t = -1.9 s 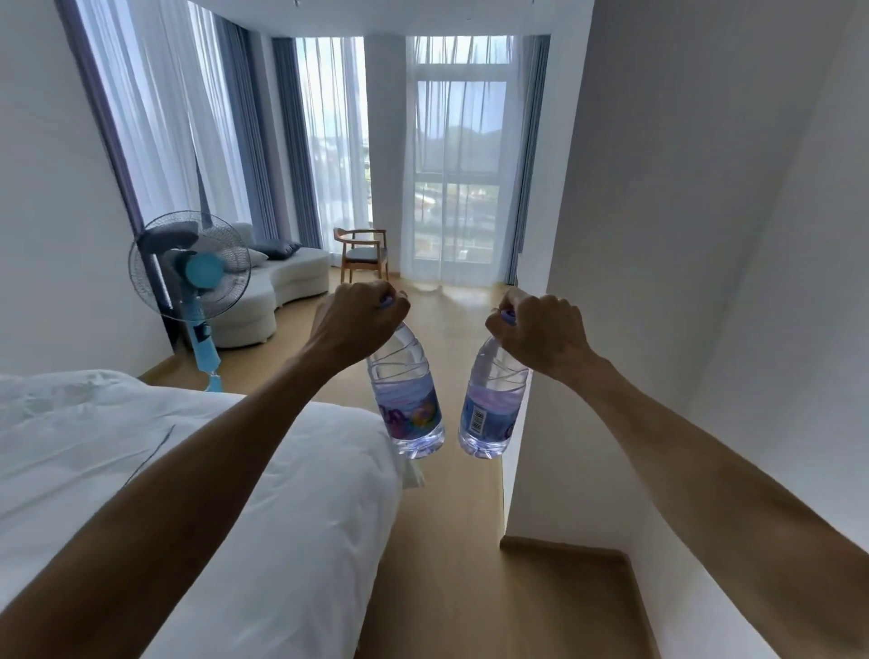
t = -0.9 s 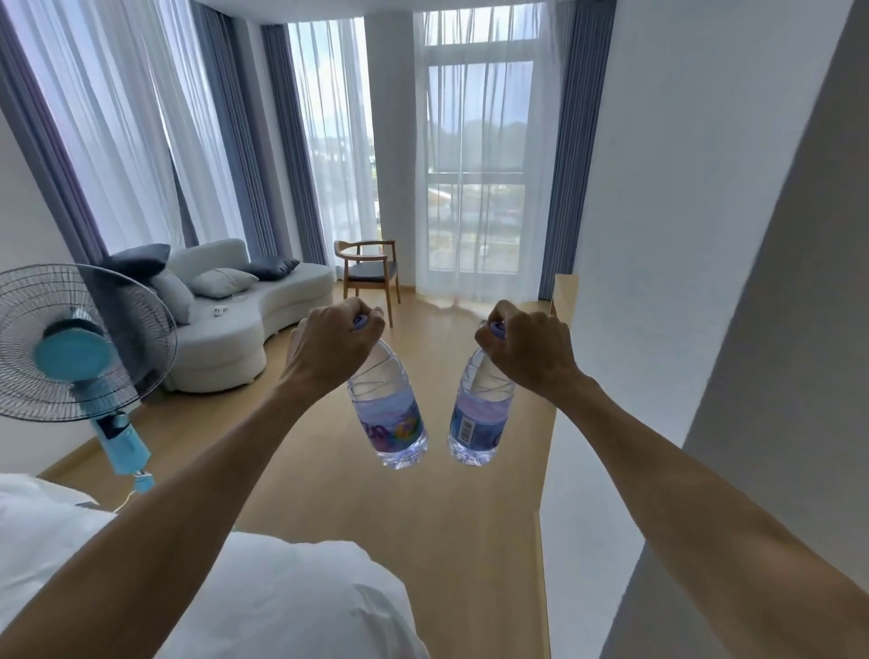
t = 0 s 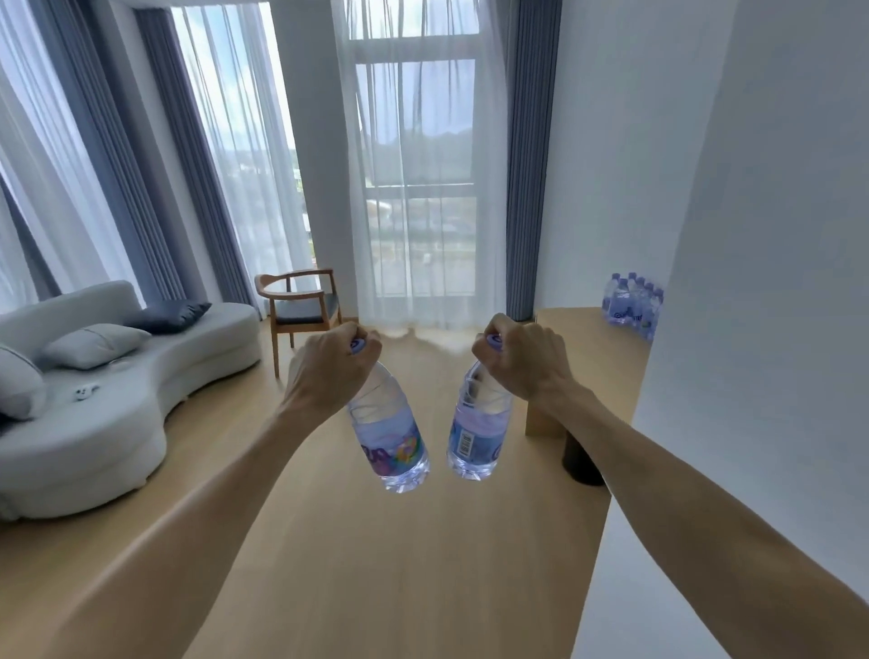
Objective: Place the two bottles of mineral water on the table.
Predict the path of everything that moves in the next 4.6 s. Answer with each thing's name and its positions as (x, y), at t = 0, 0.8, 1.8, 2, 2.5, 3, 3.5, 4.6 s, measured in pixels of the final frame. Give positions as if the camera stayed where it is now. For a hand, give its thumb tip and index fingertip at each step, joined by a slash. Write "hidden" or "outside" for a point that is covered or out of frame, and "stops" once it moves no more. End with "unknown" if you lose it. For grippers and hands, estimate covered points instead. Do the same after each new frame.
water bottle with colorful cartoon label: (387, 427) (459, 283) (532, 250) (551, 252) (598, 271) (614, 282) (619, 294) (618, 295)
water bottle with blue barcode label: (481, 419) (504, 287) (562, 254) (577, 255) (614, 276) (625, 291) (627, 296) (625, 300)
left hand: (370, 332)/(362, 358) (450, 239)/(447, 252) (536, 224)/(528, 231) (557, 228)/(549, 234) (615, 254)/(605, 254) (634, 276)/(624, 271) (636, 288)/(635, 286) (627, 290)/(636, 285)
right hand: (481, 334)/(493, 339) (507, 245)/(513, 251) (573, 229)/(576, 234) (591, 232)/(594, 237) (634, 259)/(635, 261) (640, 280)/(644, 285) (635, 287)/(642, 290) (630, 296)/(640, 294)

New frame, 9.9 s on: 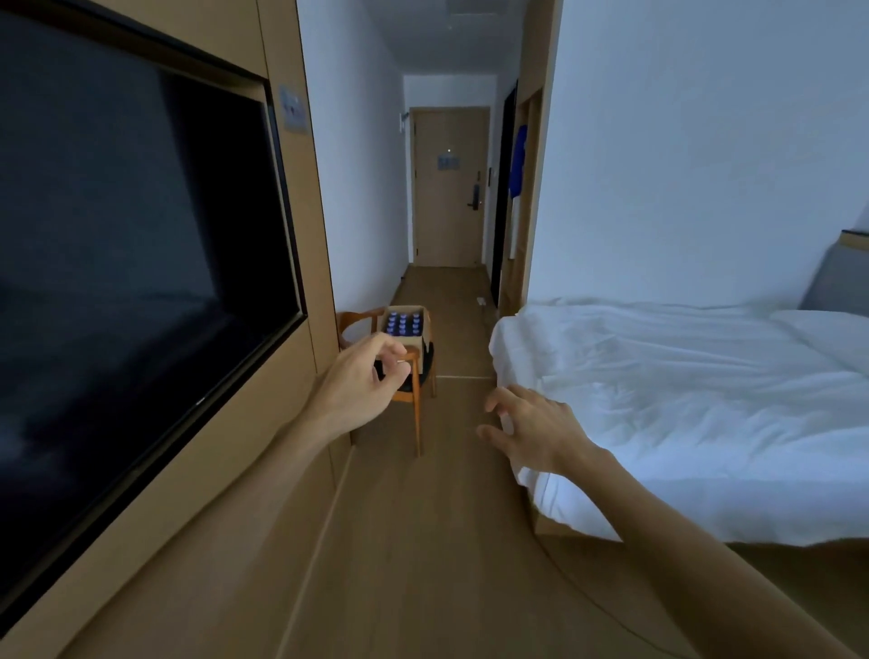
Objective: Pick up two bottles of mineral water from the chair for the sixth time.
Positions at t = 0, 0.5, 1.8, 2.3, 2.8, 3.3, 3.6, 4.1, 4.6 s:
water bottle with blue barcode label: hidden hidden hidden (416, 319) (416, 319) (416, 319) (415, 314) (414, 306) (412, 297)
left hand: (406, 364)/(405, 354) (424, 302)/(423, 295) (425, 253)/(424, 252) (419, 257)/(418, 256) (398, 268)/(399, 267) (395, 294)/(395, 295) (397, 306)/(396, 307) (407, 318)/(404, 318) (405, 303)/(400, 303)
right hand: (478, 426)/(485, 408) (464, 343)/(470, 332) (448, 276)/(452, 273) (439, 271)/(440, 271) (422, 279)/(422, 279) (415, 307)/(413, 308) (417, 317)/(409, 318) (414, 305)/(412, 303) (411, 293)/(411, 292)

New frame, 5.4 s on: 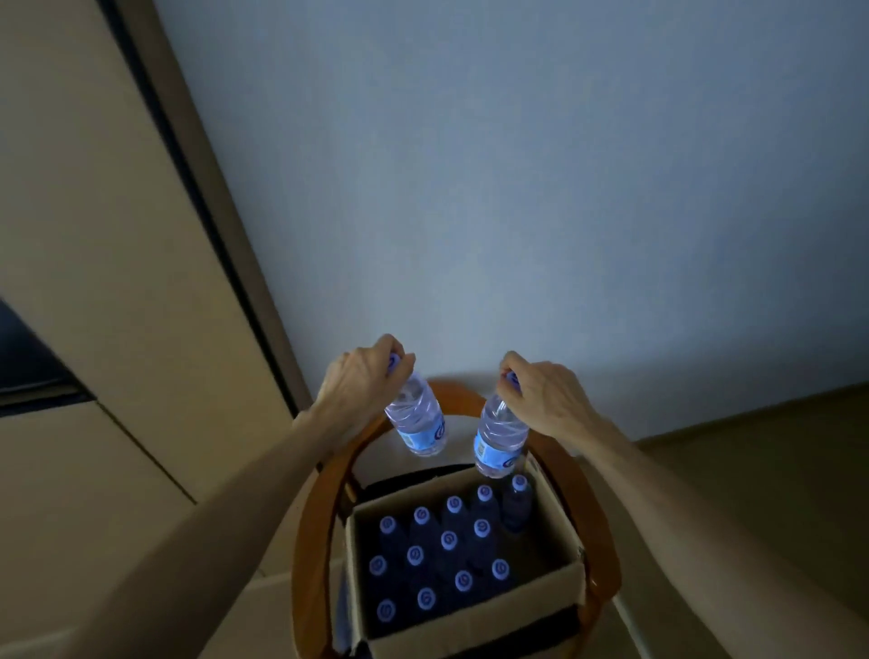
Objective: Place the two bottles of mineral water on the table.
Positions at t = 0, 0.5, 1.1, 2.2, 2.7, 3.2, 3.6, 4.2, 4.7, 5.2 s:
water bottle with blue Ganten label: (415, 412) (98, 415) outside hidden hidden hidden hidden hidden hidden hidden
water bottle with blue barcode label: (501, 431) (274, 370) outside hidden hidden hidden hidden hidden hidden hidden
left hand: (408, 354)/(395, 358) (42, 313)/(18, 344) outside unknown
right hand: (502, 374)/(508, 372) (251, 286)/(274, 291) outside unknown

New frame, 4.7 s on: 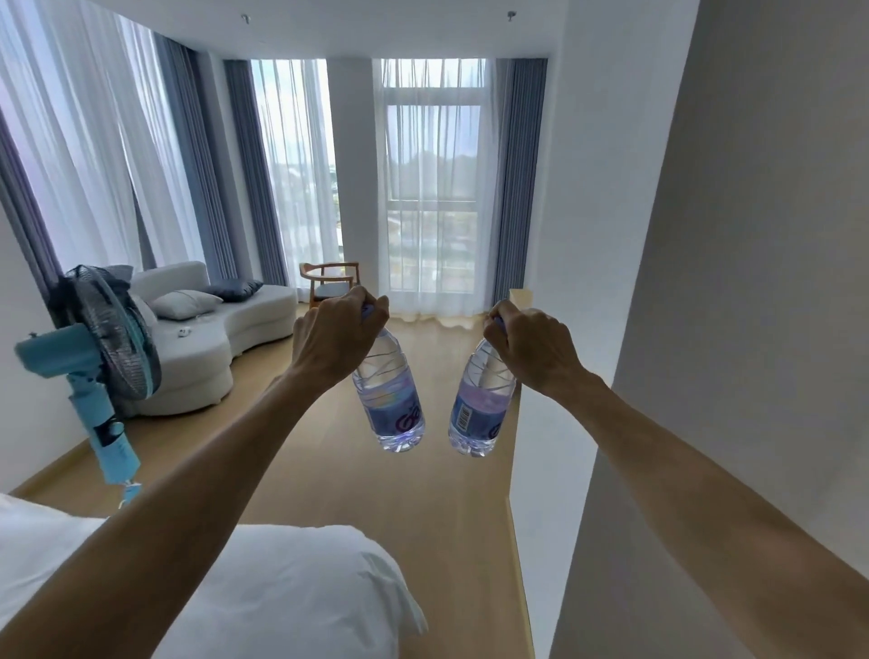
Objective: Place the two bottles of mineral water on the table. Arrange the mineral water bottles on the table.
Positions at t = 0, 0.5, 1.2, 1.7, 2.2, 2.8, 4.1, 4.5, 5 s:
water bottle with blue Ganten label: (388, 390) (399, 314) (398, 274) (413, 262) (434, 248) (468, 244) (565, 274) (573, 287) (573, 295)
water bottle with blue barcode label: (482, 397) (454, 316) (437, 275) (448, 264) (463, 250) (489, 248) (574, 281) (578, 289) (577, 298)
left hand: (380, 299)/(365, 315) (401, 250)/(387, 265) (396, 230)/(391, 240) (413, 226)/(408, 234) (434, 217)/(430, 224) (470, 220)/(465, 226) (572, 256)/(568, 257) (579, 271)/(578, 273) (578, 281)/(581, 281)
right hand: (490, 315)/(500, 321) (456, 263)/(462, 268) (438, 239)/(443, 244) (452, 234)/(455, 239) (466, 226)/(469, 231) (493, 228)/(496, 232) (580, 260)/(581, 265) (582, 271)/(582, 272) (579, 280)/(583, 281)

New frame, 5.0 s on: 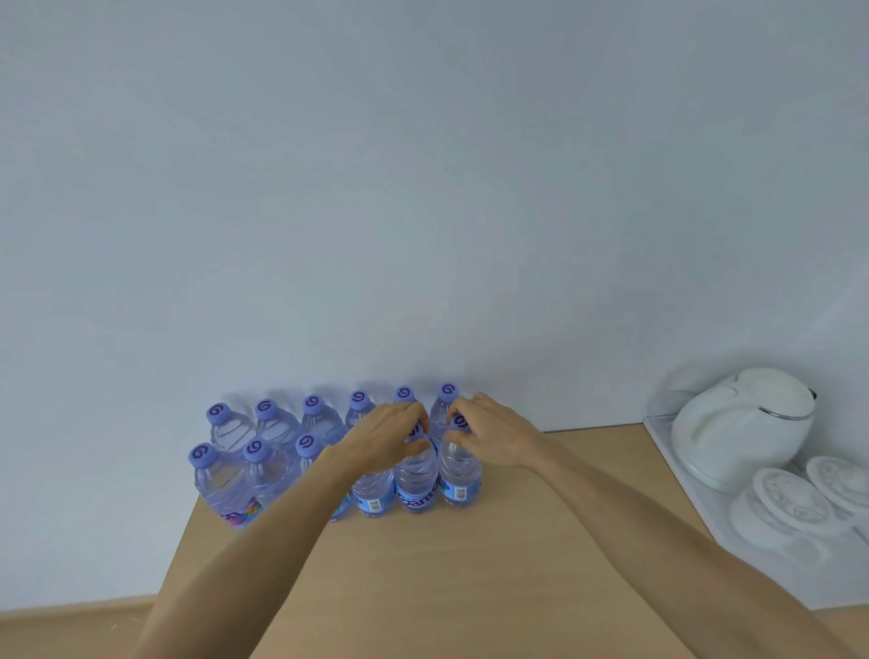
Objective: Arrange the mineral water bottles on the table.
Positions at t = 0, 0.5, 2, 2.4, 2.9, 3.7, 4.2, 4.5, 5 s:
left hand: (429, 438)/(423, 425) (420, 451)/(420, 431) (256, 462)/(255, 455) (150, 522)/(153, 511) (150, 470)/(153, 458) (210, 420)/(212, 397) (227, 420)/(229, 407) (233, 419)/(224, 408) (266, 418)/(274, 389)
right hand: (446, 433)/(455, 423) (444, 440)/(451, 424) (405, 427)/(418, 409) (363, 475)/(387, 452) (312, 448)/(332, 429) (266, 410)/(263, 386) (261, 412)/(263, 394) (259, 413)/(265, 395) (316, 412)/(317, 381)

